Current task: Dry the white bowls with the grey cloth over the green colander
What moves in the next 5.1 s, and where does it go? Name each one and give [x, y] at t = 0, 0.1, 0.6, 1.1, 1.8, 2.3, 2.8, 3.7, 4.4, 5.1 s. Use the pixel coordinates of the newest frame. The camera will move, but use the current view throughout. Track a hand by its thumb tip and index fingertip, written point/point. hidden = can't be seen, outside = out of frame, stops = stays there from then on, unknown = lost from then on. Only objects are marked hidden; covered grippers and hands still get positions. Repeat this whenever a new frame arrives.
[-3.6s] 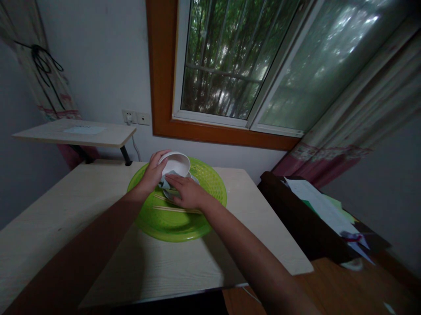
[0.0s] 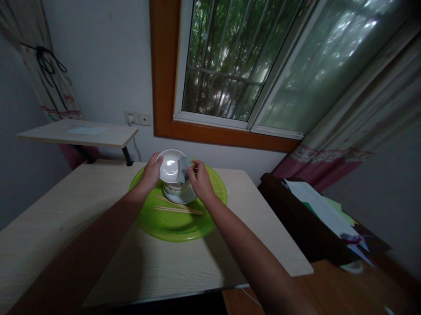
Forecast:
white bowl with red pattern: [172, 166] [173, 167] [178, 169] [180, 173] [182, 171] stops
grey cloth: [185, 168] [186, 169] [191, 171] [194, 170] [192, 176] [198, 166] [200, 164] [199, 164] [193, 166] [194, 165]
left hand: [162, 157]/[165, 156] [164, 157]/[167, 156] [169, 160]/[173, 154] [168, 173]/[177, 158] [172, 170]/[177, 157] [171, 172]/[178, 162] [174, 169]/[178, 160] [172, 170]/[178, 159] [169, 175]/[176, 165] [174, 171]/[177, 164]
right hand: [189, 170]/[191, 162] [187, 171]/[191, 164] [188, 173]/[187, 176] [192, 172]/[191, 169] [192, 171]/[189, 171] [195, 173]/[192, 166] [197, 171]/[193, 166] [198, 173]/[193, 165] [196, 173]/[191, 160] unknown

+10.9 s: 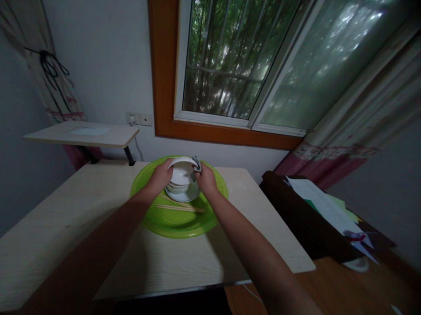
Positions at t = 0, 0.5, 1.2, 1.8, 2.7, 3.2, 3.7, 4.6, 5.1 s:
grey cloth: [197, 164] [193, 163] [192, 164] [194, 166] [188, 161] [174, 173] [184, 165] [184, 165] [173, 174]
left hand: [173, 166]/[177, 161] [168, 169]/[174, 158] [168, 166]/[172, 162] [171, 171]/[175, 158] [170, 165]/[172, 159] [169, 159]/[171, 159] [174, 161]/[177, 161] [174, 160]/[177, 160] [169, 157]/[172, 159]
right hand: [196, 169]/[191, 164] [188, 168]/[192, 155] [189, 168]/[190, 157] [194, 167]/[191, 167] [196, 167]/[191, 156] [173, 187]/[172, 177] [172, 189]/[177, 168] [172, 190]/[175, 169] [171, 194]/[170, 179]

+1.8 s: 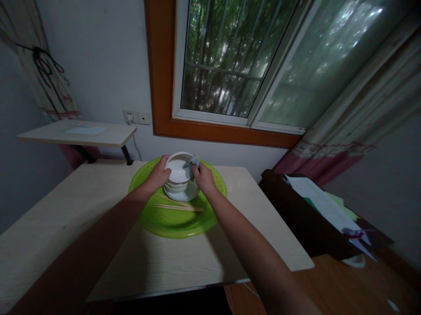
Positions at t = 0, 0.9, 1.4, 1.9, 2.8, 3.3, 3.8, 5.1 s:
grey cloth: [193, 164] [186, 160] [173, 172] [183, 164] [183, 164] [171, 173] [184, 166] [178, 173]
left hand: [169, 170]/[173, 157] [168, 164]/[171, 158] [168, 158]/[170, 158] [172, 160]/[176, 160] [172, 159]/[176, 159] [167, 157]/[170, 158] [173, 160]/[177, 160] [169, 157]/[172, 160]
right hand: [193, 166]/[190, 165] [195, 166]/[190, 155] [172, 186]/[171, 176] [171, 189]/[175, 167] [171, 189]/[174, 168] [169, 194]/[168, 179] [170, 191]/[175, 168] [169, 188]/[181, 180]

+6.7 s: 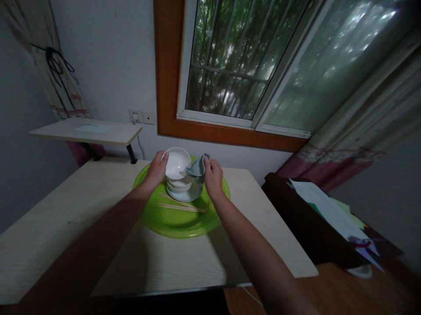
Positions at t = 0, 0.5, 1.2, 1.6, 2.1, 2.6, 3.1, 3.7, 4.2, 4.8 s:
grey cloth: [199, 167] [203, 168] [198, 169] [195, 171] [196, 177] [195, 184] [200, 172] [183, 174] [186, 171] [177, 178]
right hand: [207, 159]/[204, 169] [214, 160]/[211, 167] [207, 160]/[206, 170] [204, 161]/[200, 166] [204, 162]/[201, 168] [189, 175]/[195, 174] [209, 160]/[211, 162] [175, 188]/[176, 182] [178, 190]/[179, 179] [172, 194]/[172, 179]

